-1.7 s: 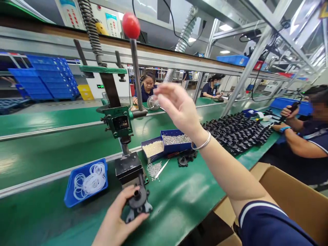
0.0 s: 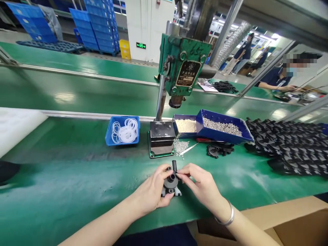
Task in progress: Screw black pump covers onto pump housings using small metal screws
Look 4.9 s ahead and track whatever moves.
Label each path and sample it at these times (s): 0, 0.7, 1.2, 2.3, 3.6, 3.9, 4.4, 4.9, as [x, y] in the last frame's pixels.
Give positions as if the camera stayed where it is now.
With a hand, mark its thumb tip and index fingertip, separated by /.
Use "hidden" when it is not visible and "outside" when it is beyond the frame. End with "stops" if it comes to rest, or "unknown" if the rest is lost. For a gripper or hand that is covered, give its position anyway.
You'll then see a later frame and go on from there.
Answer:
black pump housing with cover fitted: [171, 182] [170, 182] [162, 187] [169, 180] stops
left hand: [167, 192]/[172, 172] [170, 195]/[173, 172] [171, 198]/[161, 159] [169, 194]/[169, 167] [171, 198]/[165, 162] [172, 199]/[171, 166] stops
right hand: [181, 175]/[178, 176] [195, 174]/[191, 171] [162, 178]/[157, 179] [207, 123]/[210, 127] [175, 168]/[167, 166] [183, 170]/[175, 165] [180, 186]/[177, 184] [177, 200]/[162, 192]

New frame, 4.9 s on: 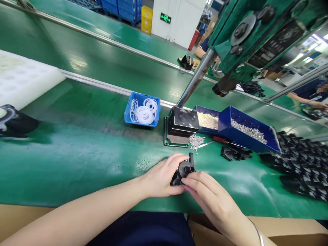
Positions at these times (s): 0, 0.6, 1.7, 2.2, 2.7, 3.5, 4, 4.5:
black pump housing with cover fitted: [184, 172] [185, 173] [189, 180] [296, 182] hidden hidden hidden hidden
right hand: [193, 193]/[181, 182] [195, 193]/[186, 185] [179, 190]/[186, 182] [295, 184]/[298, 178] [276, 136]/[276, 134] [254, 130]/[253, 128] [261, 128]/[261, 126] outside/[315, 134]

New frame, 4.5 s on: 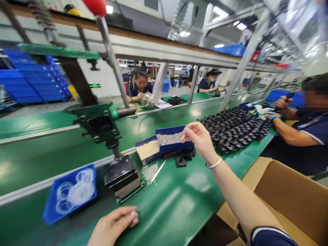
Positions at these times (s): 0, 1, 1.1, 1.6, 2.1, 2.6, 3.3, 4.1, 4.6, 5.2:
black pump cover with spout: [181, 161] [181, 161] [181, 161] [181, 161] [181, 161] [181, 161] [177, 174] [126, 214] [128, 216] [130, 211]
small white shaft pin: [183, 137] [119, 212] [119, 212] [122, 209] [122, 216] [126, 219] [172, 171] [122, 205] [122, 212] [127, 214]
right hand: [188, 129]/[188, 130] [120, 211]/[125, 218] [120, 213]/[125, 219] [124, 209]/[129, 214] [126, 217]/[130, 221] [127, 220]/[131, 224] [174, 172]/[176, 175] [124, 206]/[128, 209] [125, 214]/[129, 218] [133, 221]/[128, 223]

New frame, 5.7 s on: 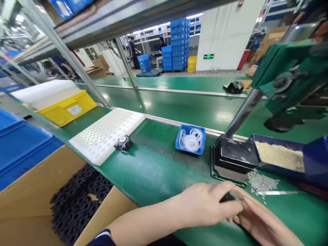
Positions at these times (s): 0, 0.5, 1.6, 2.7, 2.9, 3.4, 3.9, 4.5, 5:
black pump housing with white rotor: [124, 143] [127, 145] [216, 209] [216, 206] [218, 209] [219, 211] [220, 211] [215, 204] [210, 193]
black pump cover with spout: [231, 200] [230, 205] [227, 200] [233, 205] [233, 207] [228, 205] [227, 203] [230, 200] [294, 207]
small white shaft pin: [225, 203] [223, 215] hidden hidden hidden hidden hidden hidden hidden
left hand: [235, 214]/[243, 207] [124, 154]/[133, 134] [228, 229]/[221, 182] [228, 228]/[227, 200] [230, 229]/[227, 201] [228, 227]/[230, 200] [226, 227]/[230, 200] [226, 224]/[217, 182] [216, 204]/[210, 175]
right hand: [242, 198]/[227, 186] [238, 202]/[225, 194] [226, 205]/[229, 201] [225, 205]/[238, 213] [225, 209]/[237, 212] [231, 225]/[235, 209] [228, 224]/[233, 206] [229, 205]/[231, 198] [307, 206]/[301, 198]

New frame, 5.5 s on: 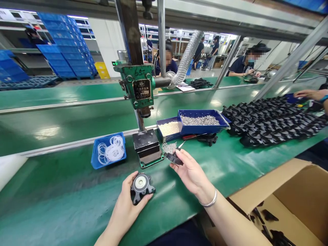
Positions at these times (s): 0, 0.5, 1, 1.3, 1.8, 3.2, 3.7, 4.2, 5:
black pump cover with spout: [174, 158] [171, 162] [166, 169] [173, 170] [181, 170] [183, 173] [181, 172] stops
black pump cover with spout: hidden hidden hidden hidden hidden [214, 139] [199, 154] [195, 157] [194, 159]
left hand: [147, 191]/[136, 172] [147, 194]/[137, 173] [170, 189]/[166, 184] [171, 181]/[172, 186] [173, 178]/[181, 182] [188, 179]/[188, 179] [183, 177]/[186, 177] stops
right hand: [178, 152]/[176, 153] [173, 158]/[172, 156] [166, 174]/[165, 168] [172, 175]/[171, 169] [181, 175]/[179, 170] [212, 142]/[215, 140] [204, 155]/[198, 158] [199, 160]/[194, 160] [198, 158]/[193, 161]

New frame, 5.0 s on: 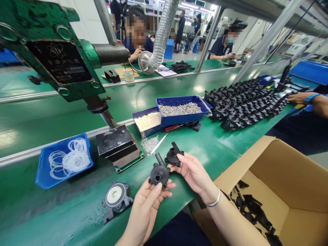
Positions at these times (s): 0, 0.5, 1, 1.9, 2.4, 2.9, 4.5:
black pump cover with spout: [159, 175] [159, 175] [159, 175] [160, 175] [164, 182] [162, 178] [188, 187]
black pump cover with spout: [174, 156] [174, 157] [174, 158] [177, 157] [179, 156] [187, 151] [189, 154]
left hand: [162, 183]/[165, 176] [163, 182]/[165, 175] [161, 182]/[165, 175] [162, 181]/[166, 179] [161, 182]/[166, 190] [165, 184]/[166, 186] [174, 188]/[185, 192]
right hand: [178, 155]/[173, 159] [178, 160]/[174, 160] [178, 161]/[174, 160] [180, 161]/[176, 161] [182, 158]/[178, 158] [190, 152]/[188, 153] [186, 186]/[178, 177]

